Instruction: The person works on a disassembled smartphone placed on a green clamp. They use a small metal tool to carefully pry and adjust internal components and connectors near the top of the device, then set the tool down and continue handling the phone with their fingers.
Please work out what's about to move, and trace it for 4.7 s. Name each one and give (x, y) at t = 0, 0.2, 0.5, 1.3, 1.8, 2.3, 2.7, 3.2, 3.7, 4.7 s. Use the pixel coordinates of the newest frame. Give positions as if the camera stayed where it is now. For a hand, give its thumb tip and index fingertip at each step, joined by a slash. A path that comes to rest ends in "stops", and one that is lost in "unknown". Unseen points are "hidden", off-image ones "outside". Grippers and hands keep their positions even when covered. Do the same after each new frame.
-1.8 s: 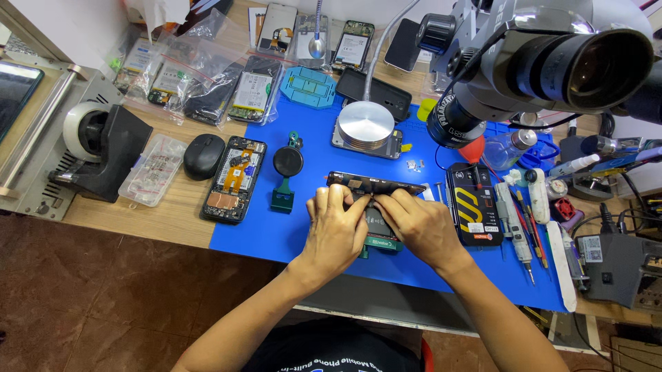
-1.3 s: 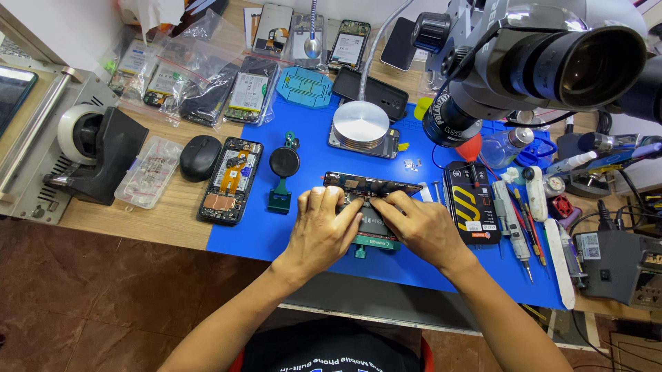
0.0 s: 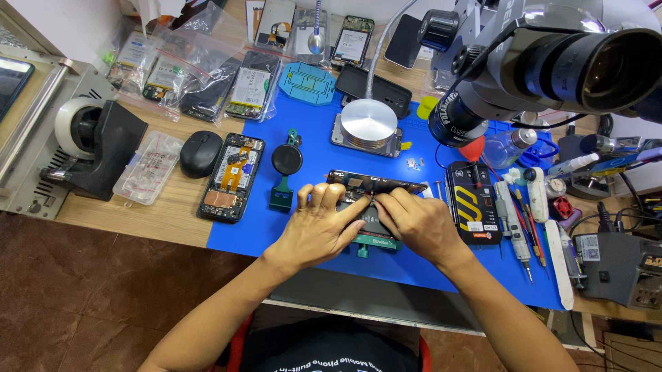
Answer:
left hand: (362, 222)/(370, 196) (358, 221)/(366, 201) (348, 216)/(351, 208) (364, 221)/(373, 195) (360, 222)/(367, 199) (316, 208)/(320, 206) (306, 201)/(311, 196) (304, 201)/(310, 195) (303, 200)/(309, 195) (360, 231)/(362, 207)

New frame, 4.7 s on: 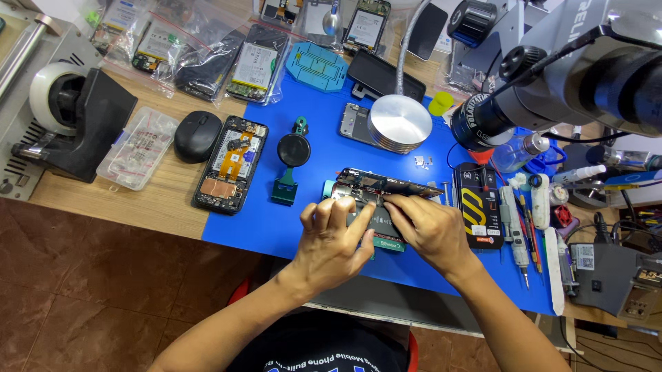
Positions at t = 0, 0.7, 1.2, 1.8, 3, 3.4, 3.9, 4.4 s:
left hand: (369, 232)/(373, 207) (380, 226)/(382, 196) (365, 218)/(370, 200) (366, 216)/(372, 200) (368, 218)/(382, 195) (368, 220)/(370, 198) (368, 220)/(381, 196) (368, 220)/(383, 196)

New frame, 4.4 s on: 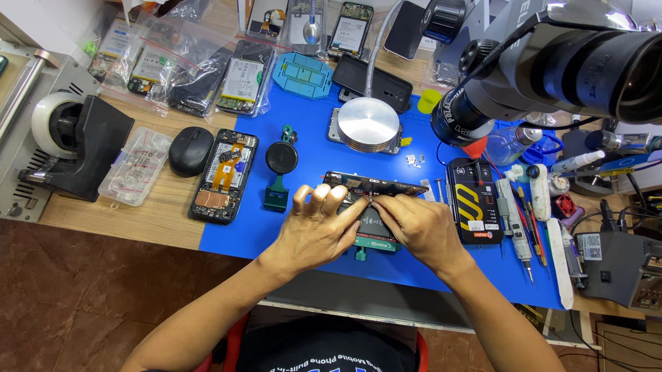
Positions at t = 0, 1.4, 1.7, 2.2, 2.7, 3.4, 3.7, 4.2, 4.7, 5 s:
right hand: (379, 203)/(378, 205) (375, 204)/(378, 205) (375, 203)/(380, 205) (376, 203)/(380, 204) (376, 203)/(381, 204) (376, 204)/(381, 204) (377, 203)/(381, 205) (377, 203)/(380, 205) (380, 205)/(379, 206) (405, 217)/(398, 212)

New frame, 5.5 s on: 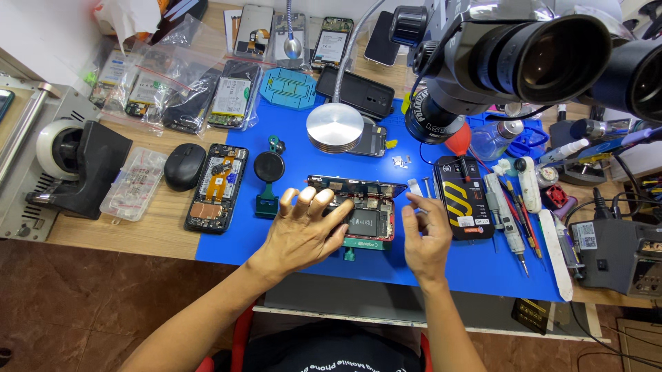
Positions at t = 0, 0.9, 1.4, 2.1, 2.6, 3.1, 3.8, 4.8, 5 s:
left hand: (344, 225)/(353, 199) (344, 226)/(355, 200) (342, 224)/(352, 199) (311, 217)/(307, 209) (316, 205)/(318, 200) (319, 203)/(319, 202) (323, 200)/(320, 200) (320, 199)/(320, 199) (312, 200)/(314, 196)
right hand: (411, 206)/(408, 195) (403, 209)/(400, 198) (402, 211)/(398, 199) (430, 215)/(431, 204) (337, 207)/(338, 204) (336, 206)/(335, 205) (348, 209)/(345, 207) (339, 209)/(339, 206) (341, 208)/(340, 205)

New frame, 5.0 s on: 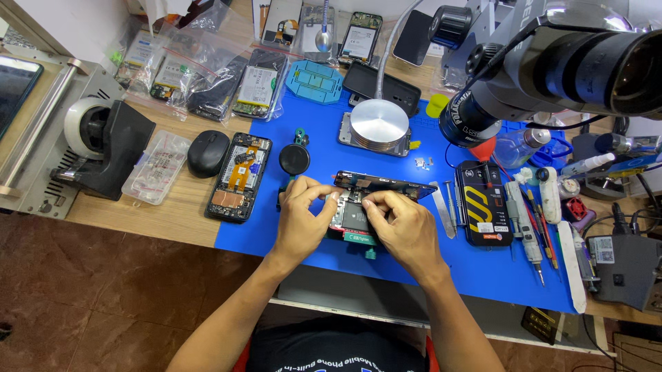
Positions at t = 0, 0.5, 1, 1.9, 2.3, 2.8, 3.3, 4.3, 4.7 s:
left hand: (337, 196)/(340, 192) (342, 199)/(342, 198) (351, 201)/(342, 203) (335, 193)/(335, 195) (352, 201)/(346, 199) (354, 203)/(344, 203) (355, 204)/(345, 204) (340, 199)/(341, 198) (352, 200)/(344, 201)
right hand: (368, 206)/(366, 203) (366, 207)/(365, 205) (368, 205)/(368, 204) (364, 204)/(367, 204) (367, 206)/(367, 203) (395, 202)/(389, 200) (381, 206)/(376, 203) (369, 204)/(369, 204) (368, 204)/(367, 203)

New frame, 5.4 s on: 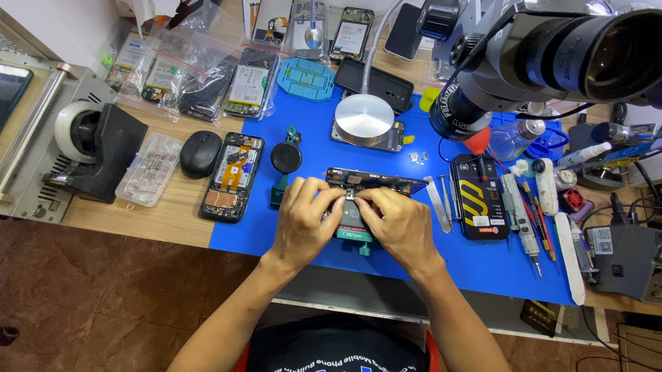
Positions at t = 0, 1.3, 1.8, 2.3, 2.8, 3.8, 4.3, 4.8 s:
left hand: (343, 197)/(343, 195) (348, 219)/(351, 204) stops
right hand: (358, 200)/(359, 200) (372, 207)/(367, 206) (367, 206)/(363, 204) stops

